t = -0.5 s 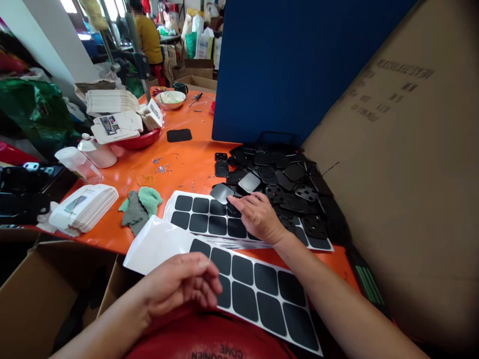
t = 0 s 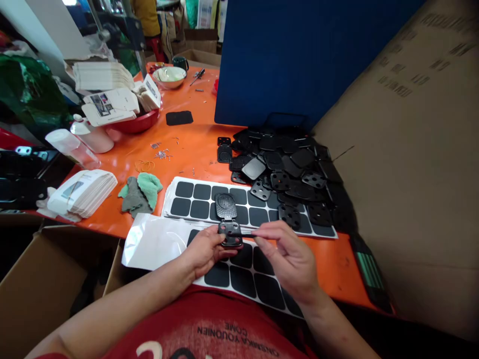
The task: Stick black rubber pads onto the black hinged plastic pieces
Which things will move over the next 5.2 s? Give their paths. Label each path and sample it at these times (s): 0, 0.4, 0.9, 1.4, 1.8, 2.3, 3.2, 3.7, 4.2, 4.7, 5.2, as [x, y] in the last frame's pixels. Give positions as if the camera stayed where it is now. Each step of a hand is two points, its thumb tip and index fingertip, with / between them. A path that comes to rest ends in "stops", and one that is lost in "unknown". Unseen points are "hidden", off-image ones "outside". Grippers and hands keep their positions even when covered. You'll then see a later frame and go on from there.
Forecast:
black hinged plastic piece: [289, 208] [289, 208] [289, 208] [289, 208] [289, 208] [289, 208] [289, 208] [289, 208] [291, 213] [284, 210] [232, 209]
black rubber pad: [243, 234] [240, 238] [234, 236] [232, 235] [232, 236] [232, 236] [230, 236] [226, 238] hidden hidden hidden
left hand: [230, 238]/[234, 230] [229, 254]/[236, 232] [222, 251]/[234, 230] [225, 250]/[235, 231] [225, 248]/[235, 231] [227, 245]/[234, 230] [234, 236]/[232, 230] [237, 241]/[230, 232] unknown
right hand: [257, 240]/[251, 235] [249, 236]/[250, 238] [242, 232]/[244, 234] [240, 230]/[243, 233] [239, 232]/[242, 234] [239, 232]/[242, 235] [240, 233]/[240, 239] [239, 235]/[238, 239] [276, 222]/[289, 202] [280, 217]/[284, 203] [224, 235]/[224, 213]

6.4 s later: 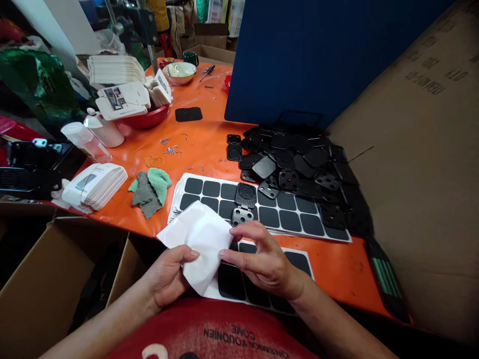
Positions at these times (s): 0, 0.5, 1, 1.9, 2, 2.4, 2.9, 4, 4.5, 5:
black hinged plastic piece: [244, 206] [244, 206] [244, 206] [238, 215] [237, 220] [233, 227] stops
black rubber pad: [233, 248] [240, 247] [270, 218] [260, 208] [255, 211] [253, 228] [247, 243] stops
black rubber pad: [231, 282] [229, 278] [218, 270] stops
left hand: [200, 256]/[213, 240] [189, 246]/[194, 233] [197, 251]/[190, 259] [242, 234]/[227, 221] [242, 235]/[230, 229] [237, 236]/[235, 225] [226, 222]/[235, 232] stops
right hand: [233, 252]/[222, 255] [251, 253]/[241, 255] [263, 220]/[265, 205] [276, 211]/[277, 209] [271, 213]/[272, 211] [272, 222]/[271, 222] [252, 229]/[256, 234] [248, 227]/[254, 232] stops

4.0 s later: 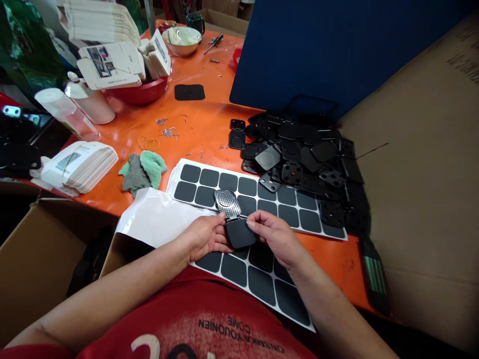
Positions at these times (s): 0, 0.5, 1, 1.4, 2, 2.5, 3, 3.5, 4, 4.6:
white backing sheet of black pads: [214, 249] [214, 249] [214, 249] [214, 249] [214, 249] [214, 249] [216, 245] [219, 208] [234, 181] [235, 189]
black hinged plastic piece: [299, 177] [299, 177] [299, 177] [299, 177] [300, 172] [274, 184] [145, 251] [156, 241] [218, 149] [230, 162]
black rubber pad: [218, 234] [218, 234] [218, 234] [218, 234] [218, 234] [218, 234] [216, 232] [232, 201] [238, 164] [257, 168]
black rubber pad: [210, 261] [210, 261] [210, 261] [210, 261] [210, 261] [210, 261] [210, 257] [219, 223] [227, 186] hidden
left hand: [224, 214]/[232, 225] [223, 214]/[230, 224] [224, 215]/[232, 226] [238, 235]/[233, 223] unknown
right hand: [245, 220]/[250, 225] [245, 221]/[249, 225] [244, 222]/[247, 226] [244, 227]/[240, 234] [287, 173]/[304, 159] [280, 181]/[290, 175] [249, 255]/[249, 230] [270, 213]/[270, 221] [279, 170]/[274, 178] [266, 169]/[259, 150]

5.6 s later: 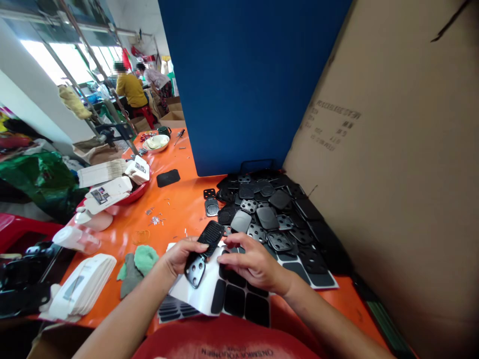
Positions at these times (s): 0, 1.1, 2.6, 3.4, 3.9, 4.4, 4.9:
white backing sheet of black pads: [217, 279] [206, 257] stops
black hinged plastic piece: [203, 253] [217, 265] [221, 272] stops
black rubber pad: [227, 262] [232, 276] [227, 290] stops
black rubber pad: [219, 296] [200, 265] stops
left hand: [205, 250]/[209, 252] [215, 251]/[229, 261] [218, 265]/[227, 268] stops
right hand: [229, 264]/[220, 262] [237, 271]/[244, 276] [226, 281]/[235, 286] [226, 284]/[235, 289] [230, 293]/[235, 299] [232, 290]/[240, 297] [230, 284]/[239, 290]

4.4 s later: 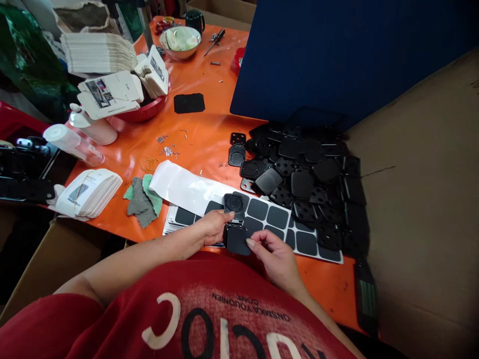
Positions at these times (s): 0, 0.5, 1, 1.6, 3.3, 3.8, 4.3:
black hinged plastic piece: [269, 181] [269, 181] [269, 181] [269, 181] [269, 181] [269, 180] [292, 177]
right hand: [249, 240]/[253, 246] [248, 235]/[251, 239] [248, 234]/[253, 239] [246, 233]/[250, 239] [266, 215]/[268, 224] [261, 189]/[275, 170] [294, 182]/[290, 167]

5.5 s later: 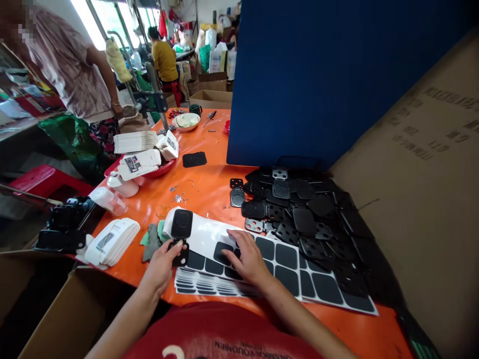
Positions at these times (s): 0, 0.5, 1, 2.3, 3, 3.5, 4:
white backing sheet of black pads: [228, 247] [236, 249] [238, 250] [227, 267] [208, 263] stops
black hinged plastic piece: [181, 236] [211, 231] [215, 234] [220, 227] [248, 258] [225, 244] [230, 258]
black rubber pad: [223, 252] [232, 252] [237, 259] [245, 275] [297, 249] [238, 260] [248, 261]
left hand: [185, 240]/[184, 244] [214, 232]/[214, 233] [215, 235]/[215, 234] [225, 233]/[222, 234] [243, 263]/[244, 261] [223, 243]/[231, 246] [233, 264]/[238, 262]
right hand: [226, 249]/[226, 232] [236, 247]/[229, 235] [238, 254]/[227, 249] [267, 285]/[250, 275] [298, 245]/[294, 237] [244, 258]/[244, 253] [254, 259]/[252, 255]

